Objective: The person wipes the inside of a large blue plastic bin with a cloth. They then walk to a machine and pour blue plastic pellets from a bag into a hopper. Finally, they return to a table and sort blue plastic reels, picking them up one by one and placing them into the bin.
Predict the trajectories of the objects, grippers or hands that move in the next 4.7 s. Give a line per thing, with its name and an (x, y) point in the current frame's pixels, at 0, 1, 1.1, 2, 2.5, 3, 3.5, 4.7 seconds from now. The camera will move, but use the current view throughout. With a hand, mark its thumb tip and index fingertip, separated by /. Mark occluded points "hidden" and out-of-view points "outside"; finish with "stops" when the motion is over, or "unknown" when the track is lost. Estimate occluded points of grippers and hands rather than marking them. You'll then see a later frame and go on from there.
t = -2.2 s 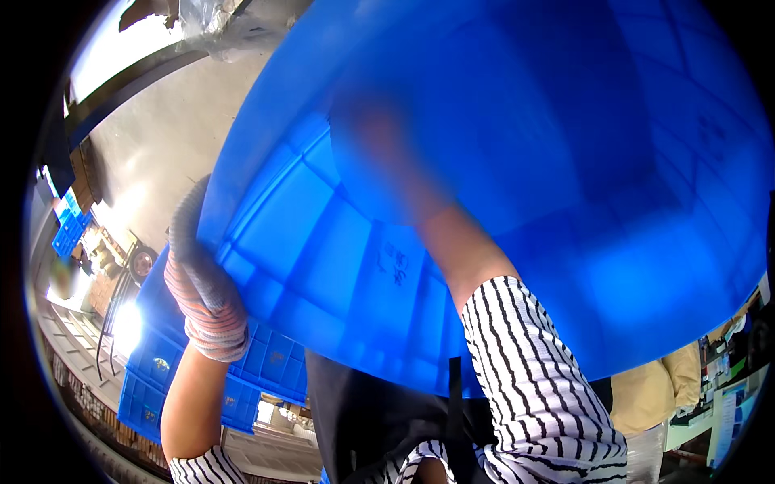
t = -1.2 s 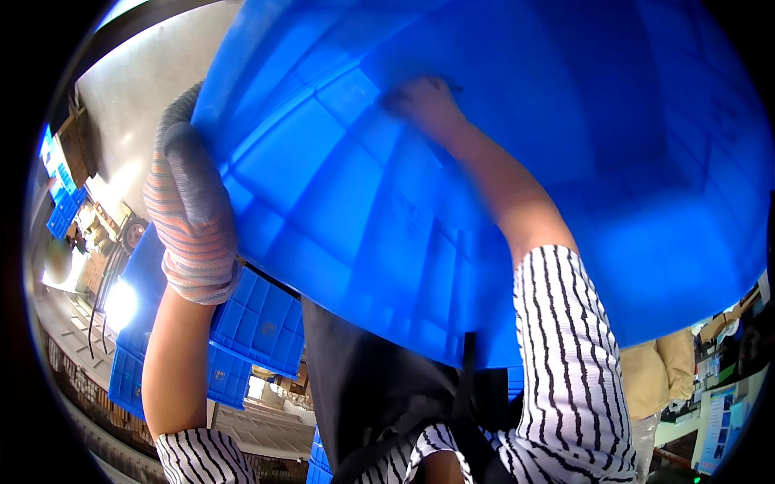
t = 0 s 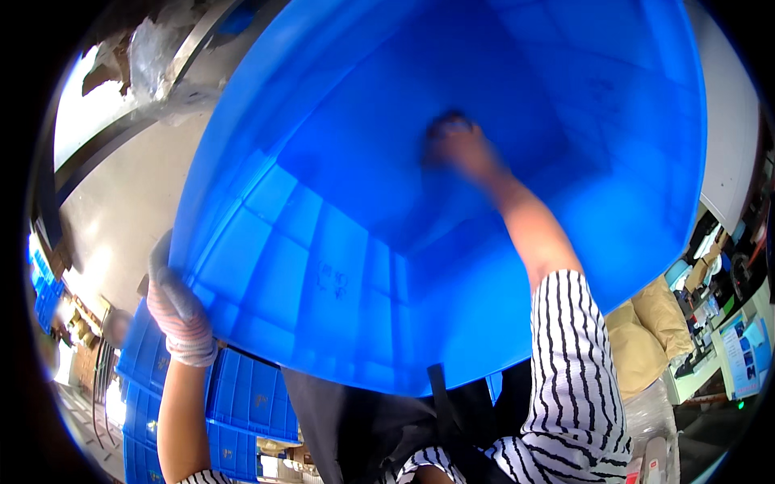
large blue plastic bin: (430, 169) (431, 172) (433, 173) (443, 175) (427, 178) (439, 180) (434, 183) (435, 206)
brown cloth: (444, 133) (543, 134) (544, 134) (536, 165) (525, 150) (500, 166) (519, 157) (384, 220)
left hand: (160, 269)/(172, 234) (138, 277)/(136, 249) (139, 276)/(137, 246) (149, 261)/(154, 227) (135, 271)/(132, 243) (143, 267)/(147, 237) (138, 265)/(139, 237) (149, 264)/(158, 227)
right hand: (441, 157)/(433, 144) (536, 143)/(550, 141) (540, 135)/(550, 135) (542, 162)/(564, 173) (524, 138)/(557, 136) (518, 153)/(537, 160) (527, 145)/(545, 146) (386, 240)/(381, 215)

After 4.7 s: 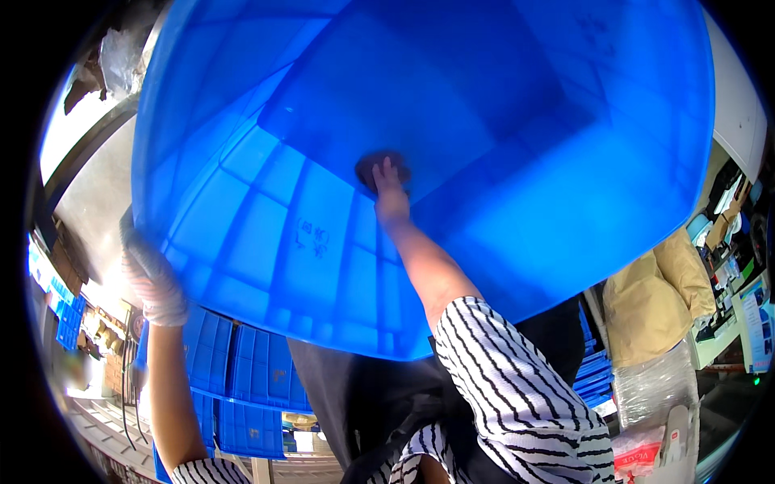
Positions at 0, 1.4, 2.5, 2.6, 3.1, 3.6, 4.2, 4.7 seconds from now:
large blue plastic bin: (418, 139) (361, 141) (397, 161) (410, 152) (420, 131) (433, 115) (422, 127) (419, 143)
brown cloth: (380, 169) (432, 23) (403, 189) (401, 176) (443, 71) (429, 47) (513, 71) (467, 138)
left hand: (126, 232)/(139, 200) (139, 225)/(155, 194) (134, 224)/(144, 193) (136, 222)/(142, 195) (131, 233)/(138, 205) (136, 236)/(138, 208) (124, 258)/(118, 233) (131, 228)/(138, 201)
right hand: (384, 190)/(376, 164) (423, 59)/(438, 41) (409, 198)/(404, 199) (414, 174)/(405, 174) (409, 89)/(418, 56) (417, 56)/(393, 46) (512, 89)/(524, 59) (439, 146)/(470, 158)

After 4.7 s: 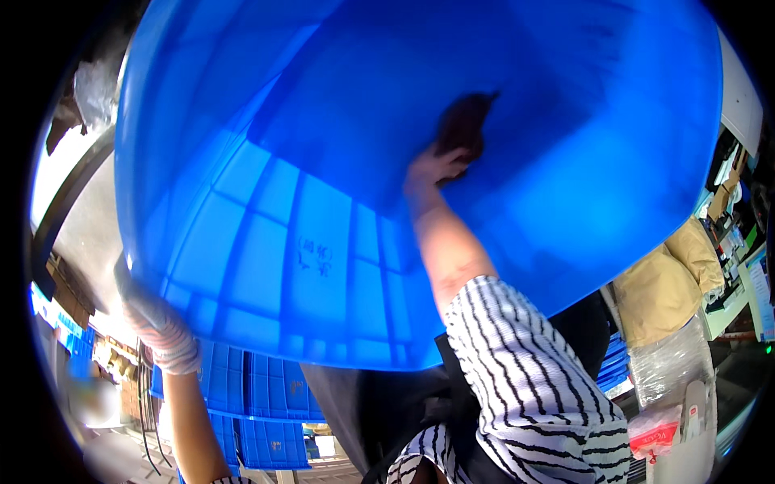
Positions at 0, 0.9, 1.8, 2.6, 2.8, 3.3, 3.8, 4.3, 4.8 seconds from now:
large blue plastic bin: (418, 145) (359, 196) (363, 216) (382, 207) (390, 200) (372, 213) (355, 225) (307, 255) (316, 258)
brown cloth: (463, 131) (366, 91) (407, 191) (450, 157) (447, 171) (410, 203) (465, 158) (413, 215) (401, 221)
left hand: (125, 279)/(128, 245) (119, 281)/(123, 242) (144, 259)/(127, 231) (133, 263)/(122, 236) (133, 262)/(119, 241) (138, 268)/(121, 238) (134, 277)/(129, 245) (145, 270)/(150, 227) (143, 262)/(142, 222)
right hand: (434, 143)/(467, 151) (339, 121)/(323, 95) (405, 226)/(402, 219) (446, 171)/(427, 164) (434, 194)/(421, 186) (393, 229)/(389, 221) (451, 165)/(440, 155) (396, 228)/(389, 213) (378, 245)/(374, 232)

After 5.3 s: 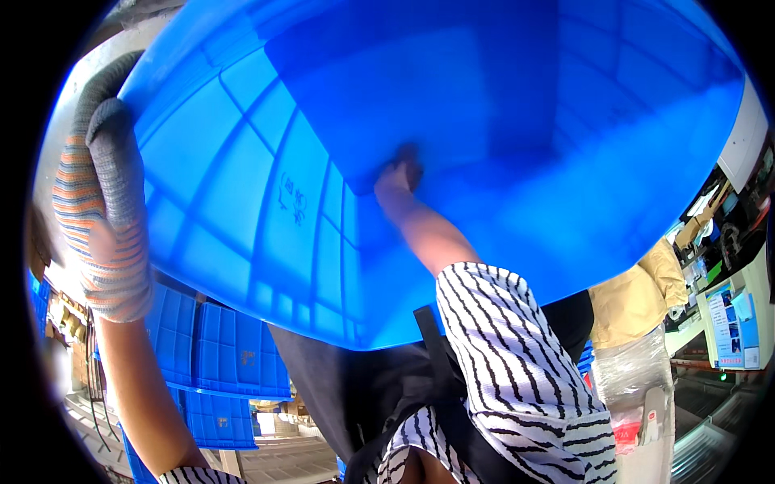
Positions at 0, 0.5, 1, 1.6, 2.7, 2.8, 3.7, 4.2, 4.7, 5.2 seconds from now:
large blue plastic bin: (424, 145) (456, 140) (449, 128) (464, 135) (440, 62) (438, 61) (433, 98) (427, 101) (420, 96) (516, 70)
brown cloth: (404, 167) (512, 130) (539, 136) (633, 288) (528, 74) (529, 63) (480, 135) (478, 137) (551, 241) (556, 303)
left hand: (116, 120)/(137, 66) (79, 168)/(97, 115) (95, 146)/(112, 101) (181, 255)/(132, 238) unknown
right hand: (389, 202)/(385, 183) (499, 154)/(496, 145) (516, 151)/(516, 142) (627, 295)/(628, 285) (580, 62)/(567, 56) (578, 49)/(567, 45) (484, 146)/(482, 136) (496, 150)/(485, 139) (568, 268)/(558, 249) (556, 344)/(563, 325)

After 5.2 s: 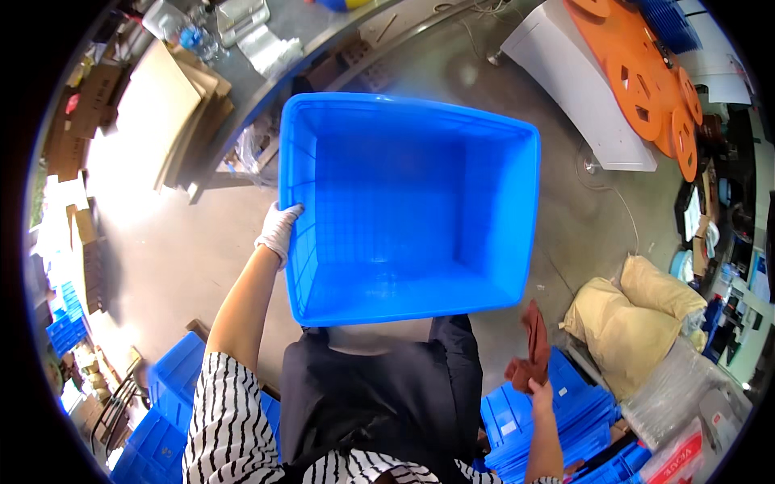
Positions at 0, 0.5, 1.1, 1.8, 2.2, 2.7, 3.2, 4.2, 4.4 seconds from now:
large blue plastic bin: (406, 208) (444, 128) (436, 108) (422, 78) stops
brown cloth: (530, 353) (543, 359) (472, 396) (491, 416) (513, 437) (581, 456) hidden hidden hidden
left hand: (301, 205)/(295, 199) (412, 45)/(388, 29) (382, 15)/outside (312, 247)/(310, 240) (412, 238)/(420, 223) (506, 228)/(497, 209) (498, 293)/(489, 278) (645, 136)/(638, 124) (668, 135)/(658, 129)
right hand: (532, 379)/(538, 365) (548, 379)/(553, 364) (506, 408)/(499, 402) (490, 428)/(479, 425) (529, 460)/(523, 457) (567, 440)/(560, 434) (608, 351)/(605, 348) (671, 263)/(665, 263) (691, 247)/(687, 247)

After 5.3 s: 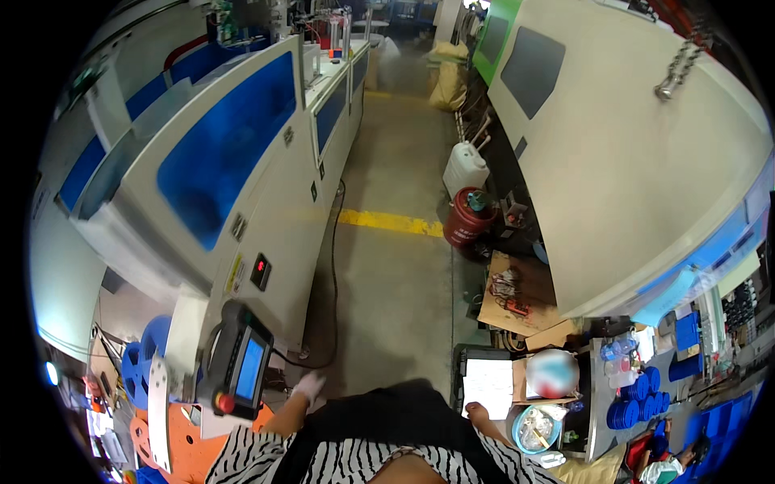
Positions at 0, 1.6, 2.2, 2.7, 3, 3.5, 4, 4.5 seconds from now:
left hand: (350, 381)/(347, 373) (408, 143)/(404, 149) (408, 78)/(405, 80) (395, 97)/(394, 100) (391, 87)/(390, 90) (393, 68)/(391, 71) (407, 68)/(406, 71) (414, 69)/(412, 72)
right hand: (484, 412)/(485, 412) (473, 137)/(473, 139) (461, 109)/(461, 111) (433, 79)/(434, 81) (419, 69)/(420, 71) (403, 63)/(402, 64) stops

